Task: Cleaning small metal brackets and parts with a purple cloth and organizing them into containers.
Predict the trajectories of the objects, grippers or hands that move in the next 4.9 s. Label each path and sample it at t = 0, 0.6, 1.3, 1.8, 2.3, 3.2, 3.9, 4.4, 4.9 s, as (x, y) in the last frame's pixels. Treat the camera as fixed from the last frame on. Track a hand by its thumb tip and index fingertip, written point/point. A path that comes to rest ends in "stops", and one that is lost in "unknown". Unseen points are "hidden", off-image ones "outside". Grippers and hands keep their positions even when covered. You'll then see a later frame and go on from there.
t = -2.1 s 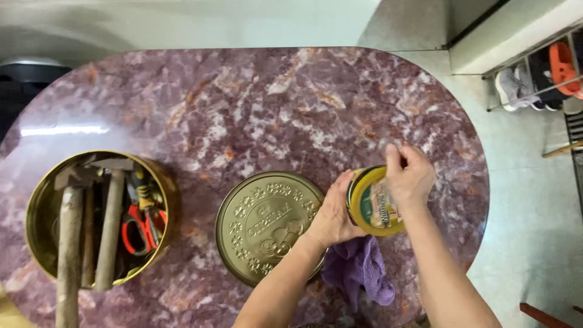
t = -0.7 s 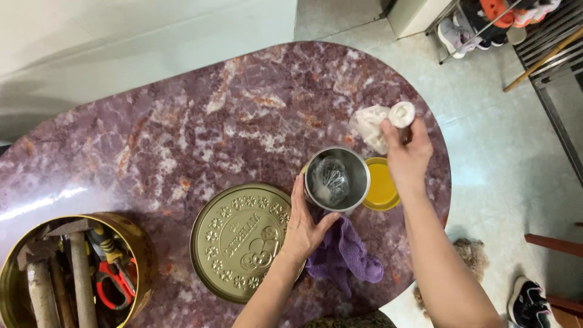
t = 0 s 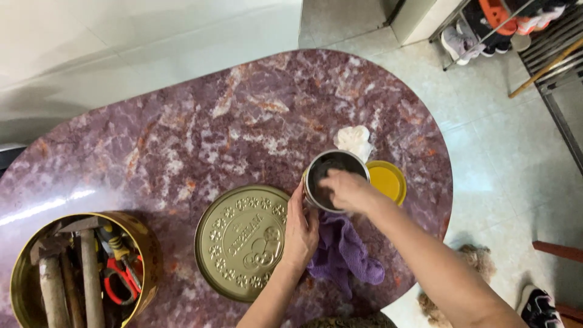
small knotted bag of nails: (326, 173) (323, 182) (250, 286) (227, 310) outside outside stops
clear plastic bag: hidden hidden hidden (374, 156) (312, 240) (217, 275) (215, 269) (224, 258) (232, 258)
flat metal bracket with holes: hidden hidden hidden (362, 154) (303, 243) (212, 285) (208, 275) hidden hidden
bunch of small metal parts: hidden hidden hidden (369, 158) (310, 243) (215, 288) (211, 273) hidden hidden
left hand: (314, 208)/(300, 182) (315, 187)/(313, 158) (240, 293)/(241, 274) unknown
right hand: (337, 201)/(320, 189) (337, 172)/(337, 164) (324, 176)/(324, 171) (400, 138)/(395, 129) (320, 214)/(313, 211) (226, 293)/(222, 266) (234, 262)/(230, 248) (240, 259)/(240, 245) (247, 259)/(253, 247)

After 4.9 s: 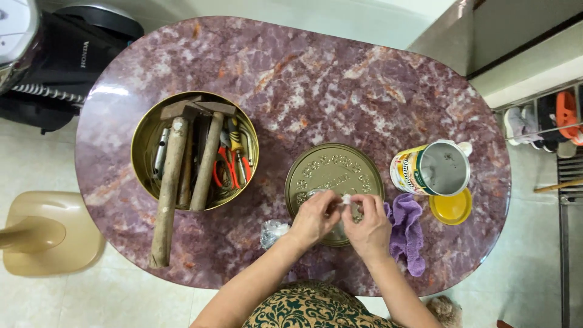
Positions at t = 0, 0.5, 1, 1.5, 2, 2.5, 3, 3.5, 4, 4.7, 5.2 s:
clear plastic bag: (335, 200) (343, 223) (345, 224) (350, 229) (348, 201) (355, 199) (358, 212) (354, 212) (338, 210) (329, 207) (336, 191)
bunch of small metal parts: hidden hidden hidden hidden hidden hidden hidden hidden hidden (333, 225) (336, 202)
left hand: (338, 210)/(337, 200) (343, 212)/(344, 203) (336, 213)/(344, 205) (342, 216)/(344, 209) (342, 201)/(337, 198) (353, 211)/(355, 200) (349, 215)/(349, 207) (340, 192)/(349, 192) (324, 198)/(327, 200) (318, 188)/(316, 182) (320, 196)/(318, 198)
right hand: (346, 207)/(356, 200) (355, 205)/(349, 206) (354, 208)/(355, 204) (352, 210)/(357, 207) (354, 199)/(350, 192) (359, 197)/(349, 189) (366, 208)/(359, 199) (375, 209)/(369, 197) (358, 201)/(355, 194) (356, 221)/(352, 226) (363, 213)/(357, 213)

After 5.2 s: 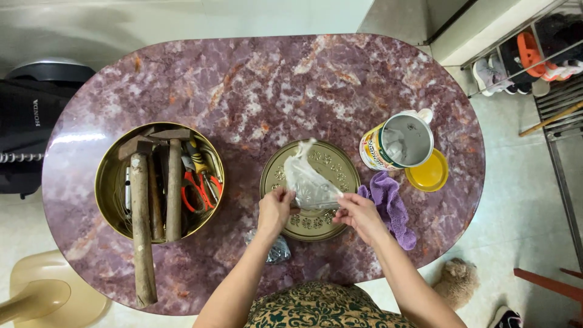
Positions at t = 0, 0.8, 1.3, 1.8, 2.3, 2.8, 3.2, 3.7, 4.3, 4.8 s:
clear plastic bag: (310, 182) (324, 191) (327, 205) (328, 192) (342, 191) (376, 200) (362, 201) (375, 192) (410, 194) (422, 236)
flat metal bracket with holes: hidden hidden hidden hidden (316, 212) (314, 199) (313, 191) (312, 183) (316, 189) (301, 201)
left hand: (294, 191)/(294, 193) (295, 191)/(289, 181) (297, 208)/(298, 201) (301, 226)/(307, 222) (280, 186)/(287, 183) (302, 206)/(315, 198) (290, 198)/(307, 188) (289, 192)/(297, 184) (301, 196)/(303, 189) (358, 187)/(372, 207)
right hand: (340, 197)/(335, 199) (369, 201)/(365, 194) (377, 205)/(370, 202) (377, 210)/(369, 208) (381, 205)/(372, 195) (407, 233)/(402, 229) (388, 224)/(376, 216) (398, 219)/(397, 224) (422, 222)/(406, 213) (429, 223)/(389, 235)

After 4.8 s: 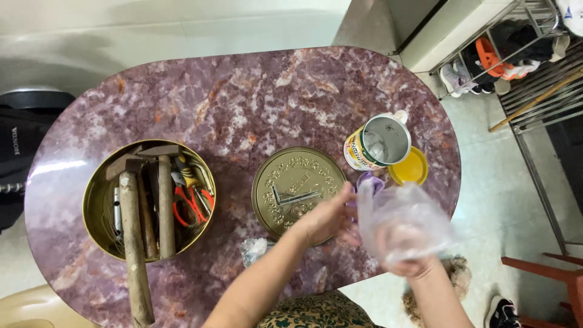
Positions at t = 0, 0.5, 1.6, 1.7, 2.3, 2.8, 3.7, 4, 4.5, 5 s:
clear plastic bag: (405, 221) (375, 183) (432, 153) (435, 153) (396, 145) (424, 141) (395, 149) (387, 159) (403, 144) (387, 148)
left hand: (344, 186)/(360, 205) (339, 199)/(340, 178) (377, 188)/(392, 180) (382, 182)/(390, 174) (374, 150)/(346, 120) (395, 142)/(387, 111) (373, 146)/(349, 137) (377, 182)/(349, 164) (387, 175)/(378, 158) (306, 209)/(308, 199)
right hand: (411, 209)/(375, 224) (423, 195)/(421, 184) (420, 164)/(422, 156) (422, 165)/(424, 158) (402, 175)/(394, 159) (398, 157)/(410, 139) (404, 165)/(399, 156) (391, 181)/(392, 170) (396, 163)/(404, 144) (370, 164)/(366, 164)

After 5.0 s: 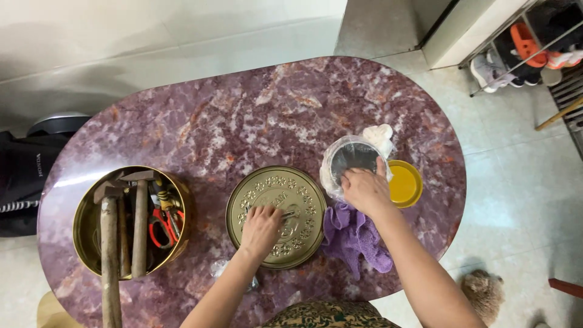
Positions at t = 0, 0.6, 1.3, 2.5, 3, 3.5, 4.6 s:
purple cloth: (354, 238) (339, 228) (309, 206) (283, 197) (262, 215) (268, 197) (263, 208)
flat metal bracket with holes: (286, 215) (279, 211) (272, 217) (282, 198) (272, 184) (272, 228) (236, 192)
left hand: (279, 222)/(282, 213) (267, 215)/(270, 207) (265, 214)/(267, 216) (275, 232)/(279, 209) (267, 242)/(268, 237) (273, 256)/(271, 246) (246, 245)/(250, 233)
right hand: (345, 178)/(346, 177) (340, 248)/(348, 225) (310, 244)/(306, 229) (282, 207)/(278, 200) (264, 219)/(260, 207) (273, 176)/(265, 182) (251, 228)/(255, 230)

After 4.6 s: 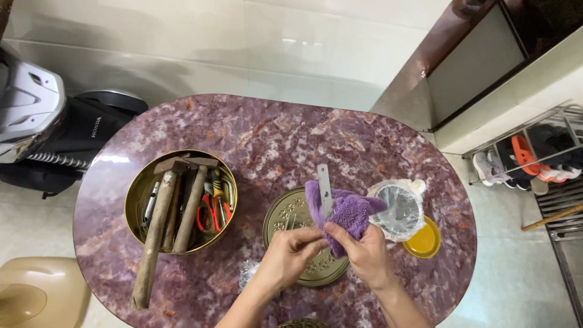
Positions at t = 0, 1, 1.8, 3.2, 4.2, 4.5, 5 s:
purple cloth: (343, 212) (325, 212) (340, 217) (353, 213) (405, 200) (331, 236) (375, 263)
flat metal bracket with holes: (325, 193) (293, 221) hidden hidden (344, 240) (313, 198) (348, 207)
left hand: (324, 241)/(330, 231) (285, 208)/(303, 223) (305, 212)/(319, 225) (330, 238)/(335, 241) (335, 246)/(346, 256) (308, 222)/(309, 220) (336, 232)/(331, 231)
right hand: (332, 227)/(328, 231) (315, 245)/(305, 247) (340, 219)/(321, 217) (339, 237)/(337, 239) (412, 187)/(387, 184) (328, 233)/(327, 244) (371, 278)/(372, 290)

